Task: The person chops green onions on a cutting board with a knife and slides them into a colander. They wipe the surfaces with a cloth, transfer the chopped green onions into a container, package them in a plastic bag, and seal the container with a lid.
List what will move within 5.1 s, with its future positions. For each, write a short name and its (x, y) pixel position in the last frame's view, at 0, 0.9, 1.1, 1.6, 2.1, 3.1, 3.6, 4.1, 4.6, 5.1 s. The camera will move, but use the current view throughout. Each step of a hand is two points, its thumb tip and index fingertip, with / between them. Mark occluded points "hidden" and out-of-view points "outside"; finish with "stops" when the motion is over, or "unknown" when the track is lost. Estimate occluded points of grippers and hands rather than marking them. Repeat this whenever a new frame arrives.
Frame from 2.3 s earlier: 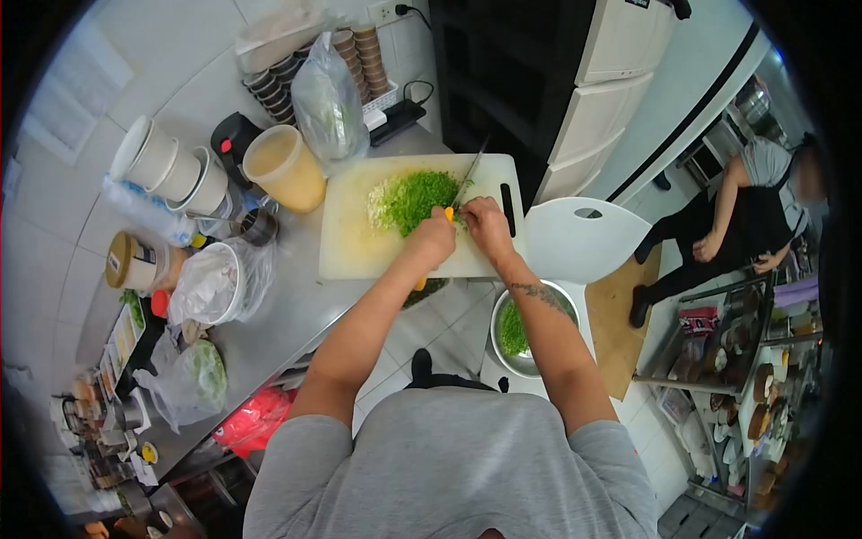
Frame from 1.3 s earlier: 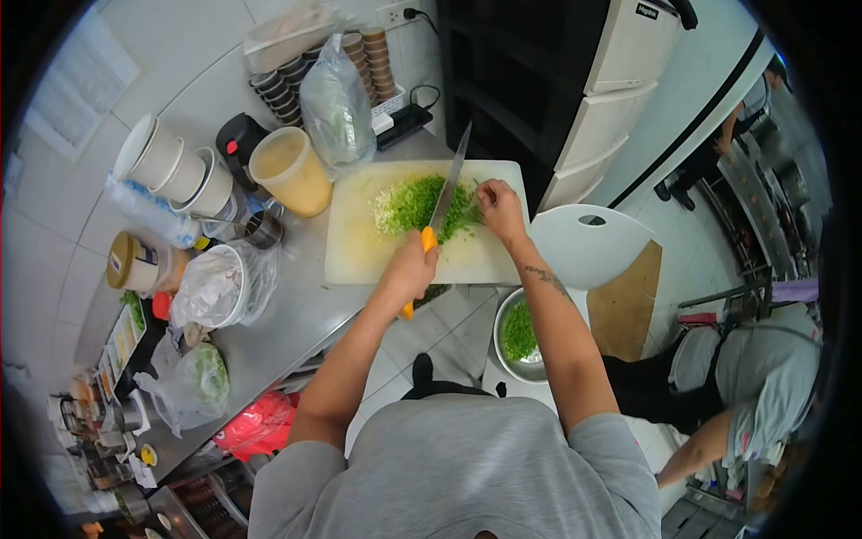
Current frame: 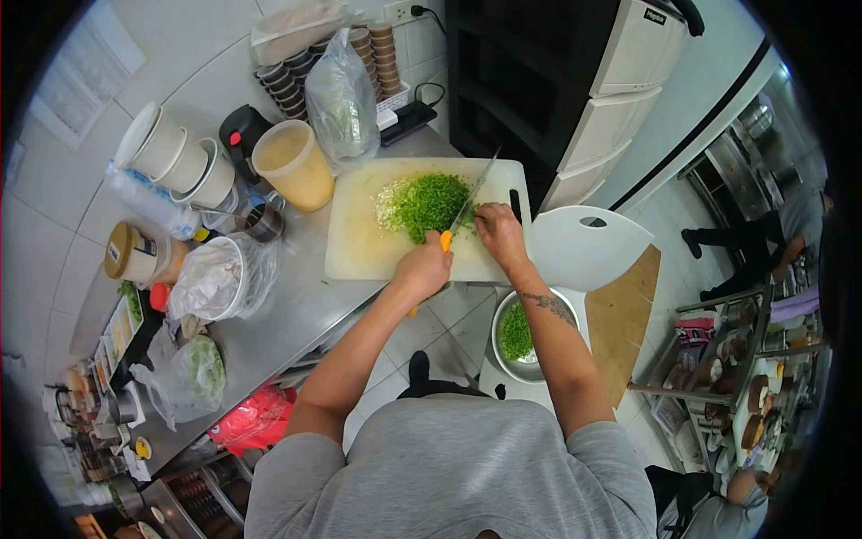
knife with orange handle: (455, 225) (462, 223) (464, 218) (450, 218) (457, 224) (467, 209) (456, 216) (458, 220) (458, 221) (465, 217)
left hand: (448, 252)/(431, 249) (456, 251)/(439, 247) (459, 241)/(445, 240) (447, 244)/(430, 243) (449, 250)/(434, 245) (464, 231)/(448, 226) (452, 243)/(436, 239) (453, 246)/(437, 242) (452, 250)/(435, 244) (460, 240)/(445, 234)

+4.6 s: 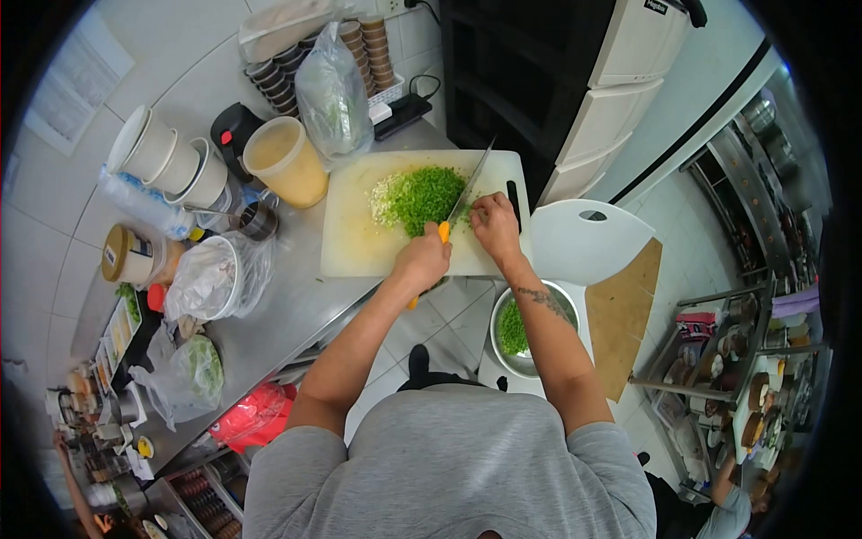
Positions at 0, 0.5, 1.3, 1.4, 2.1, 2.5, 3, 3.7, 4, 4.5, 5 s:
knife with orange handle: (453, 217) (460, 212) (453, 205) (451, 208) (455, 206) (458, 214) (454, 223) (420, 242) (417, 254) (474, 288) (519, 333)
left hand: (447, 246)/(430, 240) (455, 236)/(440, 230) (451, 230)/(436, 229) (448, 234)/(433, 232) (454, 231)/(438, 229) (453, 241)/(434, 233) (448, 262)/(429, 247) (407, 281)/(395, 261) (396, 295)/(386, 274) (442, 319)/(441, 296) (504, 342)/(505, 330)
right hand: (476, 213)/(477, 208) (473, 213)/(473, 209) (481, 210)/(483, 208) (480, 212)/(482, 210) (485, 212)/(485, 208) (483, 214)/(483, 212) (469, 239)/(474, 226) unknown

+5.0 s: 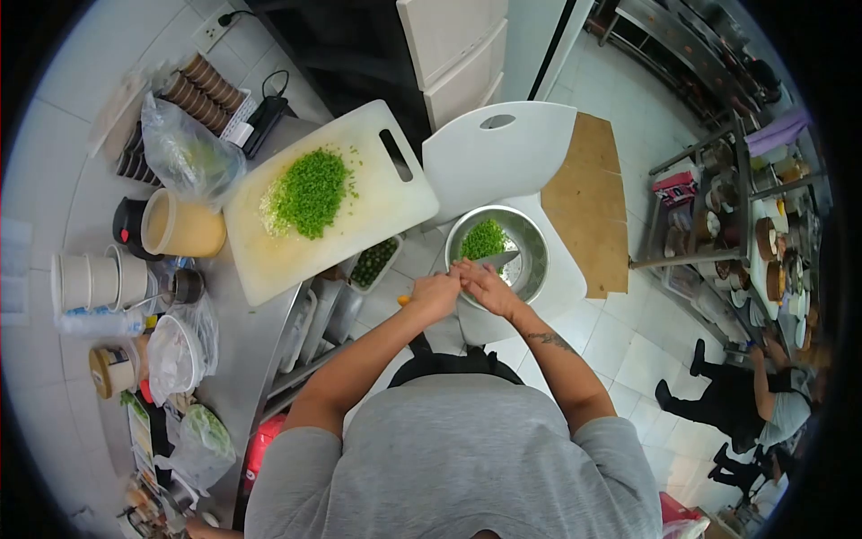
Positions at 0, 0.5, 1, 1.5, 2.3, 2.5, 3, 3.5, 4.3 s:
knife with orange handle: (465, 276) (455, 281) (466, 285) (483, 290) (398, 327) (326, 330) (241, 307) (371, 328) (485, 350)
white plastic cutting board: (330, 201) (330, 201) (330, 201) (330, 201) (330, 201) (322, 200) (362, 216) (488, 262) (557, 306)
pile of chopped green onions: (310, 191) (310, 191) (310, 191) (310, 191) (310, 191) (310, 191) (352, 210) (505, 259) (563, 300)
left hand: (452, 293)/(449, 280) (444, 306)/(436, 292) (458, 291)/(463, 305) (472, 304)/(474, 316) (397, 372)/(401, 367) (335, 383)/(343, 374) (255, 350)/(265, 348) (365, 374)/(349, 362) (476, 380)/(460, 375)
right hand: (463, 283)/(454, 267) (496, 242)/(493, 234) (479, 273)/(482, 250) (520, 252)/(524, 237) (438, 155)/(419, 180) (402, 157)/(389, 175) (443, 225)/(431, 216) (590, 301)/(585, 286) (613, 339)/(610, 331)

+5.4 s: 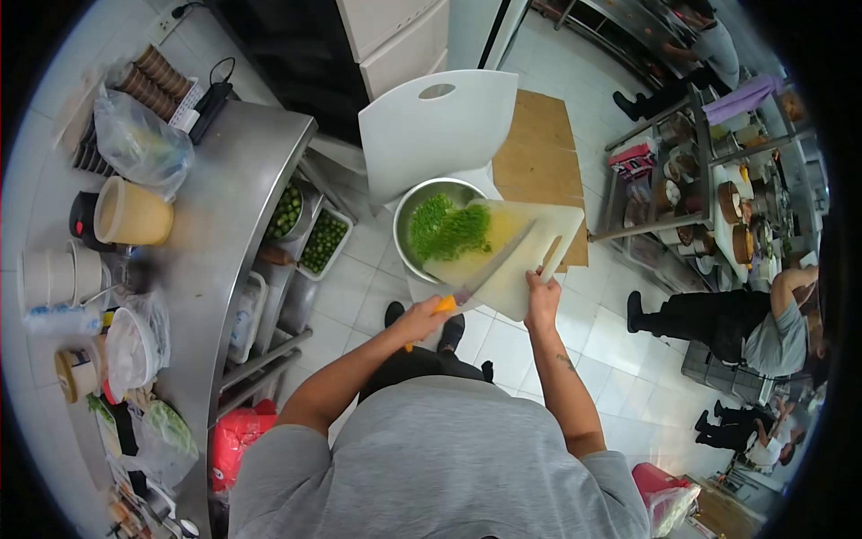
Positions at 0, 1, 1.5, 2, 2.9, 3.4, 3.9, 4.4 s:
knife with orange handle: (465, 291) (428, 279) (431, 300) (383, 306) (362, 333) (336, 315) (290, 309) (299, 312)
white plastic cutting board: (505, 256) (513, 256) (536, 251) (490, 276) (334, 348) (315, 332) (301, 317) (294, 314)
pile of chopped green onions: (461, 229) (435, 227) stops
left hand: (449, 313)/(441, 312) (432, 295)/(426, 298) (427, 319)/(424, 322) (385, 345)/(373, 332) (352, 347)/(345, 334) (319, 335)/(320, 325) (289, 331)/(285, 320) (305, 337)/(298, 333)
right hand: (531, 271)/(527, 266) (558, 269)/(556, 264) (592, 257)/(591, 253) (566, 287)/(560, 280) (401, 350)/(392, 335) (353, 331)/(346, 324) (314, 321)/(313, 314) (325, 288)/(324, 284)

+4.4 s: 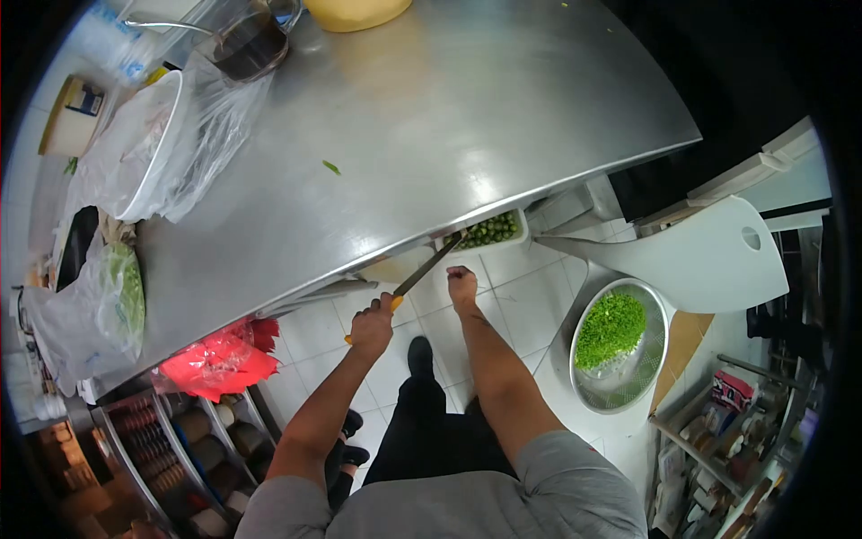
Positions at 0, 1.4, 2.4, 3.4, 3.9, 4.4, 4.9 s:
knife with orange handle: (408, 283) (532, 389) (529, 416) (518, 435) (547, 433) (575, 458) (630, 406)
beige wiping cloth: (119, 232) (101, 190) (510, 412) (506, 415) (490, 413) (471, 320) (566, 461)
left hand: (388, 315)/(385, 304) (65, 184)/(71, 183) (538, 424)/(530, 410) (539, 446)/(541, 437) (487, 392)/(494, 390) (493, 329)/(484, 319) (624, 471)/(591, 449)
right hand: (447, 274)/(448, 268) (521, 432)/(523, 426) (542, 484)/(552, 474) (555, 485)/(560, 471) (549, 480)/(561, 464) (579, 504)/(584, 491) (595, 486)/(596, 467)

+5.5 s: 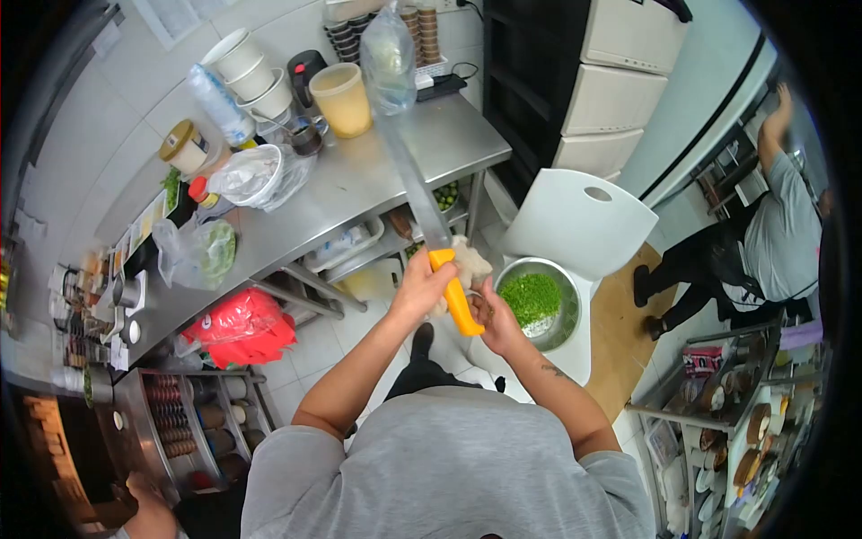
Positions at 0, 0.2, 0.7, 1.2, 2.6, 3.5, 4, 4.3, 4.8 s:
knife with orange handle: (432, 233) (429, 232) (294, 211) (279, 208) stops
pile of chopped green onions: (529, 298) (529, 298) (529, 298) (529, 298) (529, 298) (466, 267) (490, 273) (536, 283) (565, 321)
round metal colander: (537, 303) (537, 303) (537, 303) (537, 303) (533, 315) (477, 283) (507, 291) (551, 304) (575, 351)
beige wiping cloth: (470, 265) (447, 261) (464, 154) (376, 182) (407, 131) (491, 190) (347, 200) (499, 206) (398, 148)
left hand: (459, 269)/(454, 261) (432, 258)/(434, 251) (286, 236)/(274, 214) (379, 173)/(377, 157) (459, 157)/(465, 138) (480, 188)/(499, 187) (336, 201)/(324, 176) (478, 209)/(496, 200) (402, 164)/(389, 137)
right hand: (482, 280)/(467, 284) (464, 245)/(453, 240) (485, 138)/(475, 139) (400, 161)/(386, 176) (546, 350)/(561, 357) (511, 317)/(510, 313) (535, 331)/(537, 324) (563, 355)/(564, 350) (559, 400)/(562, 394)

